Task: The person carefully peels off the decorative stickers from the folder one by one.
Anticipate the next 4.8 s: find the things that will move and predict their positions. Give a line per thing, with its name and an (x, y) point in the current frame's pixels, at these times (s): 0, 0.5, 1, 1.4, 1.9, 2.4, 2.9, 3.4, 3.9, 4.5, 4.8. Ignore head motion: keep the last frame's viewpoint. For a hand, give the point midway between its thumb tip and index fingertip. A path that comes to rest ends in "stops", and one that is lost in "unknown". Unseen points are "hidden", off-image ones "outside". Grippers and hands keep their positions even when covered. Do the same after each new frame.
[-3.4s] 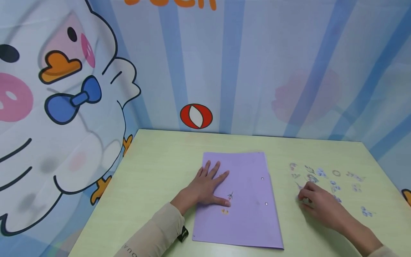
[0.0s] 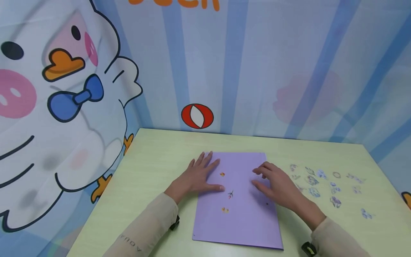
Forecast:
small orange sticker: (222, 174) (222, 174) (223, 176) (223, 177) (223, 176) (223, 174) (241, 174) (283, 174) (312, 193) (315, 204) (315, 206)
right hand: (249, 174) (225, 170) (222, 172) (222, 172) (221, 172) (221, 172) (238, 170) (278, 172) (304, 193) (307, 200) (303, 197)

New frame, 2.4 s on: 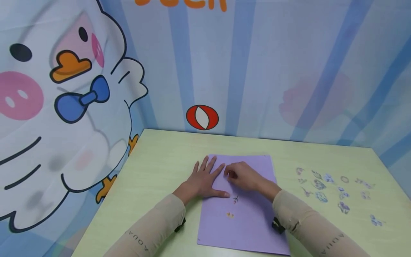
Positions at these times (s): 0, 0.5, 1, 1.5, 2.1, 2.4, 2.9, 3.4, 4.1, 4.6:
small orange sticker: (227, 177) (246, 177) (289, 178) (319, 199) (322, 210) stops
right hand: (225, 174) (243, 173) (284, 177) (310, 198) (313, 206) (310, 202) (276, 188) (247, 188) (235, 193) (234, 193)

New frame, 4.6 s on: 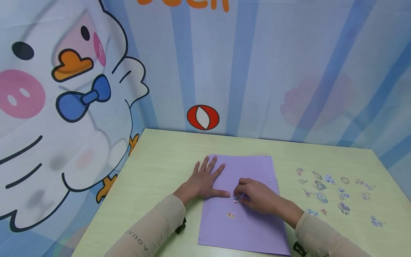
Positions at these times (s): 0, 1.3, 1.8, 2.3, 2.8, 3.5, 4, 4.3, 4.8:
purple flower sprig sticker: (236, 199) (238, 201) (249, 193) (264, 197) (281, 195) (331, 209) (336, 221) (337, 223) hidden
right hand: (235, 193) (237, 194) (247, 188) (260, 191) (278, 190) (320, 206) (330, 219) (331, 220) (316, 213)

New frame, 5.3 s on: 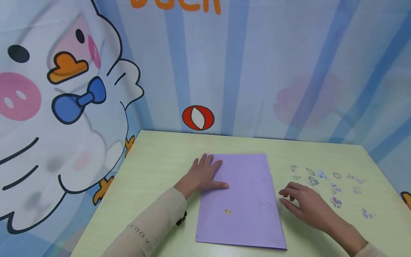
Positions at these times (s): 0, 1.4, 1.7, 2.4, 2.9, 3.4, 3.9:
small yellow sticker: (228, 211) (228, 211) (227, 208) (226, 207) (226, 207) (228, 206) (239, 196)
right hand: (273, 194) (225, 201) (226, 202) (227, 201) (226, 202) (226, 201) (237, 193)

